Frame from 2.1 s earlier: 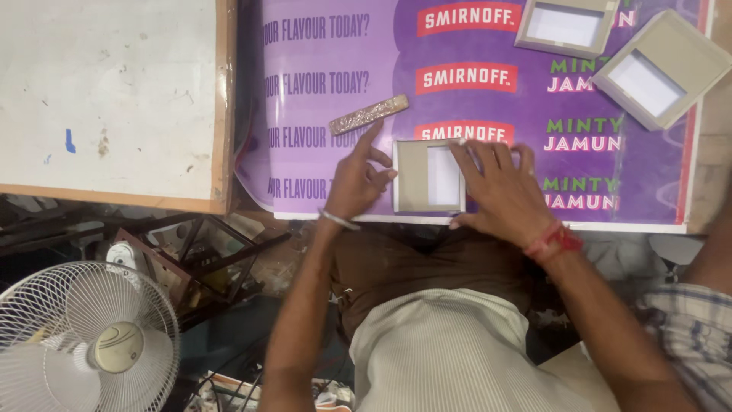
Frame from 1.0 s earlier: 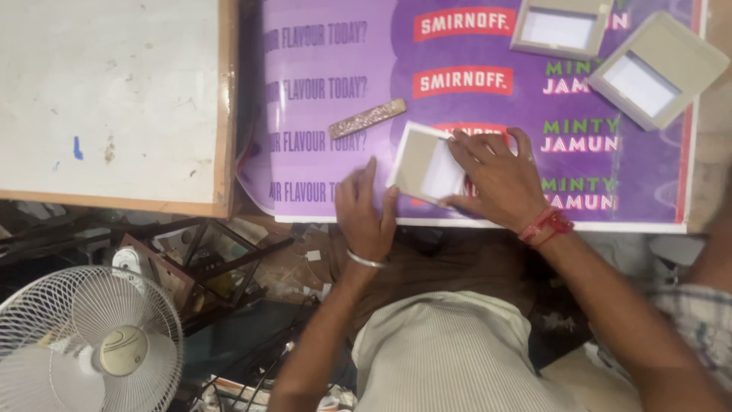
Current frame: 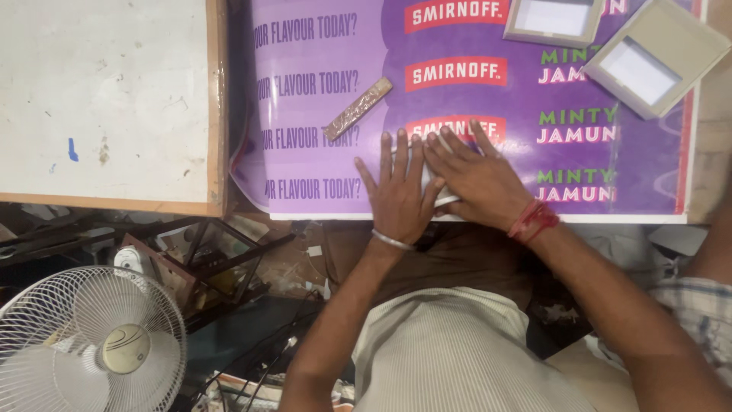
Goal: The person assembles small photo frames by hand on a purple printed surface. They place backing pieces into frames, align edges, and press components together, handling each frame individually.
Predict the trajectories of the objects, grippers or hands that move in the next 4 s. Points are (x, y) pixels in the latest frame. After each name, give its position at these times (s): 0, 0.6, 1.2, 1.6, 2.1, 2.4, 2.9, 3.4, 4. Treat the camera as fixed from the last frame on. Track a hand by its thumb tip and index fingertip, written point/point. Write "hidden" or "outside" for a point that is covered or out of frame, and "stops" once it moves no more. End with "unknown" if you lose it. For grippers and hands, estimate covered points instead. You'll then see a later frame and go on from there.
small beige photo frame: (554, 9) (554, 9) (473, 158) (468, 181) (467, 177) (458, 173) (445, 196) (442, 196) (433, 194)
left hand: (441, 178)/(409, 138) (436, 228)/(435, 156) (442, 137)/(445, 76) (466, 181)/(456, 140) (466, 184)/(453, 146) (429, 189)/(398, 151) (426, 181)/(418, 156) (464, 223)/(408, 182) (402, 211)/(376, 178)
right hand: (438, 214)/(428, 144) (454, 174)/(449, 111) (454, 187)/(443, 166) (469, 214)/(473, 142) (470, 210)/(479, 142) (460, 223)/(487, 160) (468, 221)/(439, 170) (454, 193)/(438, 157) (452, 234)/(472, 182)

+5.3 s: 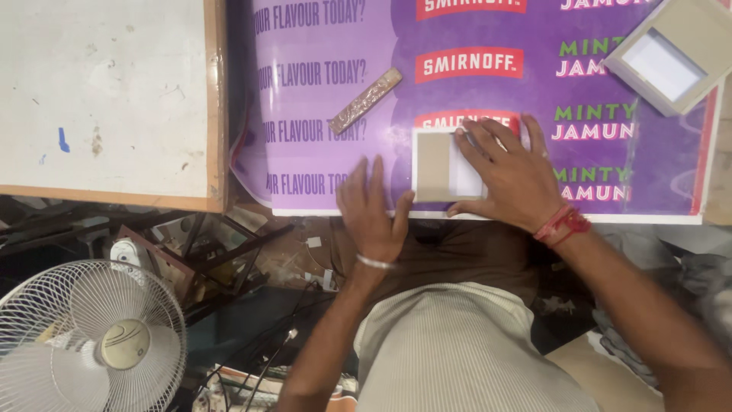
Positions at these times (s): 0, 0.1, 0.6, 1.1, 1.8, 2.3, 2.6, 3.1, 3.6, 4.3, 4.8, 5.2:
small beige photo frame: (451, 165) (443, 157) (442, 178) (439, 181) (449, 194) (449, 70) hidden hidden hidden hidden hidden hidden
small beige photo frame: (675, 54) (675, 54) (675, 54) (675, 54) (675, 54) (658, 61) (496, 169) (475, 178) (475, 173) (454, 179) (452, 183) (447, 181)
left hand: (416, 192)/(379, 157) (418, 203)/(380, 170) (417, 162)/(419, 139) (451, 184)/(419, 144) (446, 236)/(441, 152) (449, 117)/(409, 35) (465, 129)/(452, 55) (498, 201)/(469, 148) (473, 196)/(449, 157) (449, 175)/(433, 136) (453, 200)/(443, 168) (459, 206)/(444, 164)
right hand: (450, 214)/(461, 135) (446, 213)/(469, 139) (454, 223)/(445, 153) (456, 224)/(449, 143) (457, 232)/(454, 159) (590, 126)/(608, 100) (487, 209)/(484, 194) (493, 205)/(487, 141) (479, 205)/(496, 148) (478, 216)/(459, 145) (485, 214)/(463, 151) (485, 210)/(462, 151)

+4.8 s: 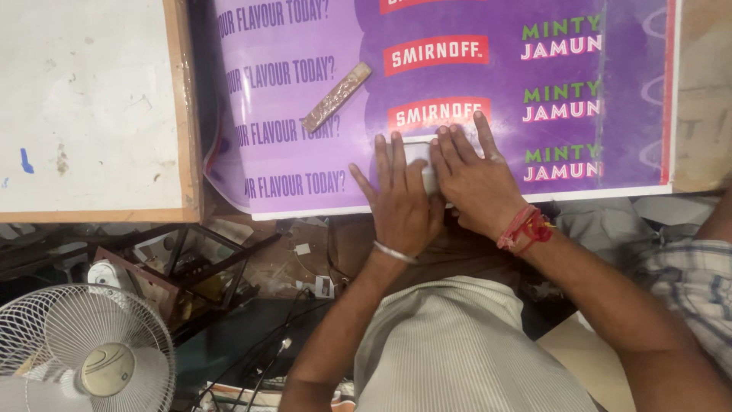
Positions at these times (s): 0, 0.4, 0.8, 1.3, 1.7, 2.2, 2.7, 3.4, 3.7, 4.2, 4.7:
small beige photo frame: (430, 174) (425, 172) (409, 152) (417, 160) (419, 157) (424, 140) (429, 137) (431, 146) (429, 144) (427, 148) (420, 177)
left hand: (433, 191)/(420, 160) (439, 197)/(420, 155) (373, 173)/(341, 122) (383, 164)/(377, 129) (412, 163)/(383, 124) (382, 157)/(362, 132) (403, 103)/(412, 83) (436, 143)/(409, 95) (434, 136)/(407, 89) (422, 134)/(393, 93) (420, 220)/(442, 137)
right hand: (465, 203)/(438, 141) (465, 198)/(437, 141) (444, 214)/(438, 123) (442, 192)/(411, 119) (435, 193)/(421, 120) (425, 209)/(421, 186) (446, 186)/(449, 90) (445, 193)/(453, 112) (442, 193)/(451, 113) (440, 192)/(451, 113) (455, 202)/(460, 152)

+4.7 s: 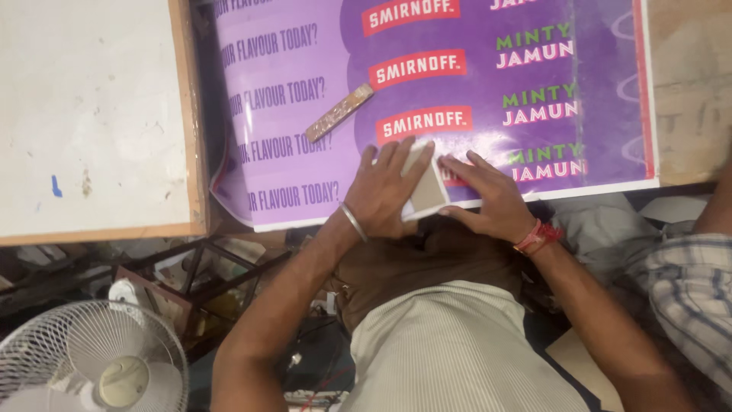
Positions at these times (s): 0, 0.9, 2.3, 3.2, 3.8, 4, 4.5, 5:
small beige photo frame: (412, 185) hidden hidden (419, 100) (414, 106) (410, 108) (405, 125) (402, 138)
flat tape-wrapped stick: (340, 112) (350, 117) (324, 87) (358, 77) (360, 133) (354, 132) (324, 128) (372, 95)
left hand: (415, 227)/(430, 146) (384, 128)/(366, 91) (346, 86)/(337, 79) (375, 80)/(380, 77) (366, 138)/(376, 115) (362, 142)/(366, 121) (328, 130)/(320, 115) (385, 95)/(382, 78)
right hand: (448, 208)/(449, 159) (455, 185)/(450, 184) unknown

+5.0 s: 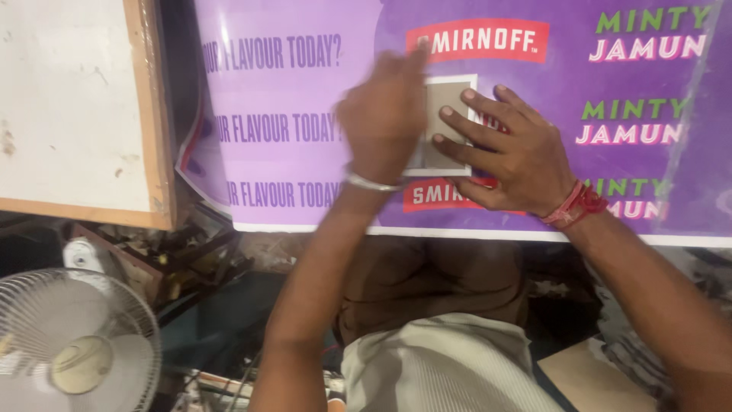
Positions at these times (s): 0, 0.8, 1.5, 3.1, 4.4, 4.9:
flat tape-wrapped stick: (407, 71) (372, 84) (407, 41) (334, 70) (349, 77) (347, 69)
left hand: (421, 68)/(422, 42) (379, 83)/(392, 73) (421, 49)/(431, 24) (333, 70)/(314, 42) (345, 77)/(329, 46) (343, 61)/(332, 37)
right hand: (453, 178)/(439, 145) (460, 167)/(450, 161) (464, 170)/(467, 167) unknown

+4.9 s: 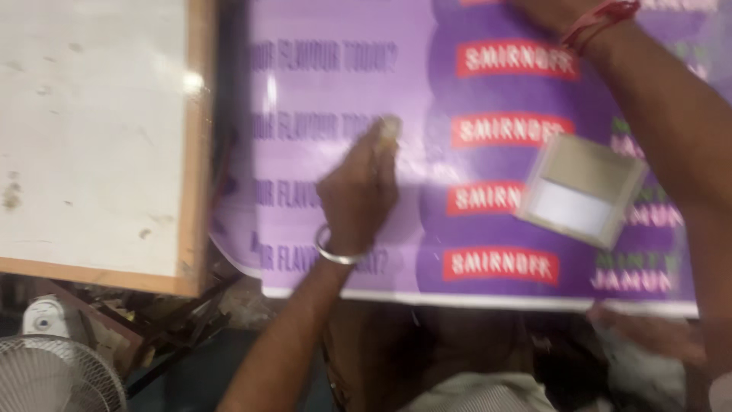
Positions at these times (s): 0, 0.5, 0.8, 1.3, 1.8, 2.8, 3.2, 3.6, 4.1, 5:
flat tape-wrapped stick: (384, 144) (375, 130) (373, 89) (349, 114) stops
small beige photo frame: (581, 190) (581, 190) (540, 221) (518, 285) (512, 286) (496, 289) (482, 272) (473, 265) (471, 264) (467, 269)
left hand: (388, 140)/(381, 119) (382, 130)/(371, 106) (442, 139)/(386, 65) (529, 330)/(489, 221) (529, 317)/(477, 220) (441, 288)/(400, 252) (418, 232)/(413, 198) (449, 258)/(429, 207) (515, 302)/(446, 212) (481, 265)/(424, 200)

